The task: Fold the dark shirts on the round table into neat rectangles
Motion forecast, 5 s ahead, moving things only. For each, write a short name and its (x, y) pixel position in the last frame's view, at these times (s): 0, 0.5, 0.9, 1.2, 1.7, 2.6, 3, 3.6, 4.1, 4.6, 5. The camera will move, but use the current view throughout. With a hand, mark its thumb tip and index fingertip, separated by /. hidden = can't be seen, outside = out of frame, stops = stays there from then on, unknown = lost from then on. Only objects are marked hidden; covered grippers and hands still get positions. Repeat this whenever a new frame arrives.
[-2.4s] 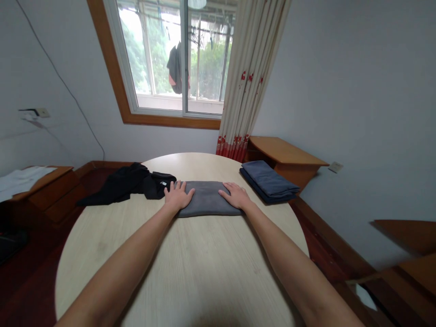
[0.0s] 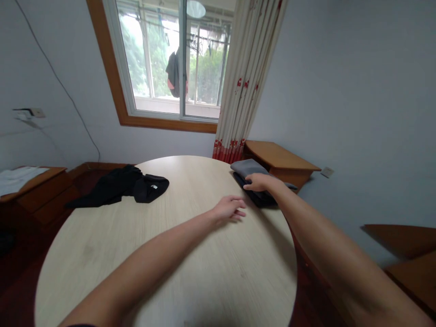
folded gray shirt: (258, 172) (255, 195) stops
black polo shirt: (121, 187) (116, 187) (165, 200) (187, 224) (180, 216) (166, 219) (170, 261) (199, 281) (199, 288) (179, 266) (175, 284)
left hand: (244, 200)/(242, 199) (150, 196)/(146, 192) (183, 230)/(184, 224) (185, 228)/(187, 206) (144, 193)/(146, 188) (173, 238)/(175, 240) (171, 225)/(172, 221) (163, 223)/(157, 226) (176, 211)/(175, 209) (145, 187)/(144, 188) (173, 224)/(178, 224)
right hand: (242, 189)/(244, 183) (195, 217)/(197, 211) (198, 206)/(199, 197) (198, 216)/(198, 198) (221, 209)/(210, 200) (211, 200)/(212, 192) (206, 218)/(213, 209) (207, 218)/(202, 211) (219, 232)/(212, 231) (243, 208)/(239, 202) (215, 205)/(212, 190)

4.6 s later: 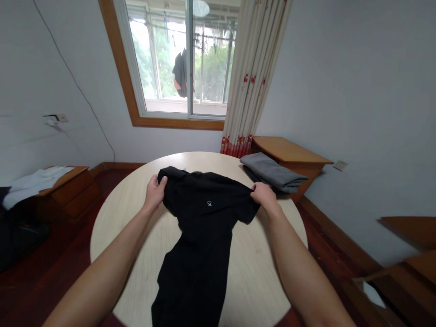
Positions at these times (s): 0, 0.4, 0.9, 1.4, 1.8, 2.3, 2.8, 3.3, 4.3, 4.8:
black polo shirt: (202, 239) (202, 249) (201, 250) (203, 246) (201, 224) (189, 210) (189, 205) (194, 193) (197, 186) (198, 186)
left hand: (168, 176)/(166, 177) (195, 204)/(200, 204) (187, 197)/(193, 196) (185, 206)/(185, 204) (161, 170)/(163, 172) (161, 160)/(156, 153) (171, 188)/(168, 184) (174, 196)/(176, 194) (177, 203)/(178, 200) (178, 198)/(182, 198)
right hand: (255, 196)/(251, 191) (229, 193)/(225, 180) (218, 207)/(214, 201) (238, 181)/(242, 182) (257, 165)/(264, 164) (206, 159)/(210, 152) (219, 197)/(215, 192) (227, 199)/(220, 191) (230, 202)/(228, 189) (229, 197)/(228, 196)

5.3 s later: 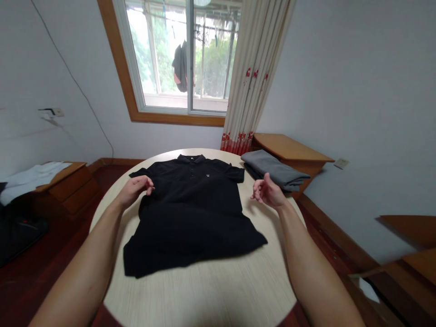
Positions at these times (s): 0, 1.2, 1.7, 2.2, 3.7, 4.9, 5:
black polo shirt: (193, 213) (193, 219) (193, 214) (190, 218) (195, 220) (200, 226) (200, 226)
left hand: (153, 179)/(153, 187) (173, 178)/(167, 172) (168, 169)/(160, 165) (179, 195)/(175, 186) (110, 293)/(122, 262) (183, 200)/(177, 191) (183, 203)/(178, 194)
right hand: (264, 175)/(254, 191) (220, 180)/(223, 174) (225, 171)/(231, 168) (211, 193)/(215, 185) (255, 259)/(245, 237) (225, 196)/(230, 188) (227, 198)/(232, 190)

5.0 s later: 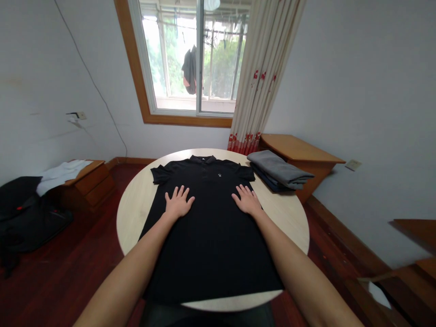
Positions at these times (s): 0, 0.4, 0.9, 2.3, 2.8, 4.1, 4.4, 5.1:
black polo shirt: (207, 223) (207, 223) (207, 223) hidden (204, 217) (205, 214) (206, 210) (205, 210)
left hand: (193, 197)/(188, 189) (204, 186)/(201, 180) (203, 174)/(200, 170) unknown
right hand: (233, 194)/(237, 187) (213, 183)/(215, 177) (208, 173)/(210, 168) (215, 178)/(216, 176) (215, 179)/(216, 176) (246, 178)/(250, 172) (242, 167)/(240, 162) (220, 178)/(224, 172)

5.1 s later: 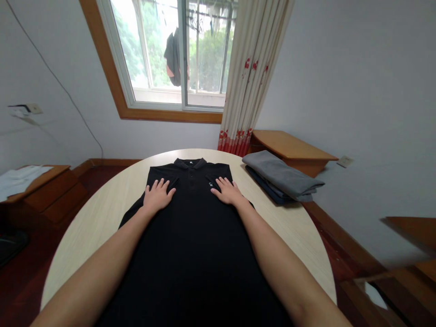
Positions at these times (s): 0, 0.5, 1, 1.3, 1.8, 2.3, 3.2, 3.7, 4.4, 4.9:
black polo shirt: (193, 232) (193, 232) (198, 226) (198, 227) (193, 238) (193, 238) (212, 225) (211, 221) (211, 215) (213, 219)
right hand: (211, 189)/(215, 180) (210, 188)/(215, 179) (213, 180)/(218, 172) (210, 181)/(213, 172) (214, 205)/(217, 195) (217, 211)/(218, 203) (181, 267)/(181, 254) (196, 288)/(218, 299) (218, 288)/(207, 299) (205, 248)/(201, 247)

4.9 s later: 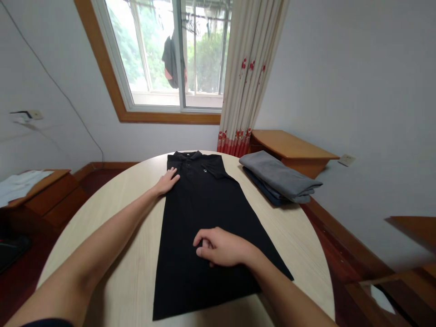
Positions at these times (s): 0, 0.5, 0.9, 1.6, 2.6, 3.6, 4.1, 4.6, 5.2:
black polo shirt: (205, 222) (205, 222) (205, 222) (205, 233) (203, 231) (190, 225) (187, 219) (181, 215) (182, 221)
left hand: (178, 175)/(176, 169) (169, 225)/(171, 208) (191, 314)/(181, 254) outside/(148, 325) (187, 226)/(182, 209) (204, 268)/(212, 263) (208, 276)/(212, 270) (202, 281)/(197, 278) (185, 232)/(187, 220)
right hand: (198, 253)/(193, 252) (194, 244)/(190, 238) (183, 262)/(179, 250) (187, 272)/(184, 274) (238, 220)/(238, 218) (220, 178)/(219, 177) (214, 162)/(214, 162) (195, 164)/(197, 160) (195, 170)/(199, 167)

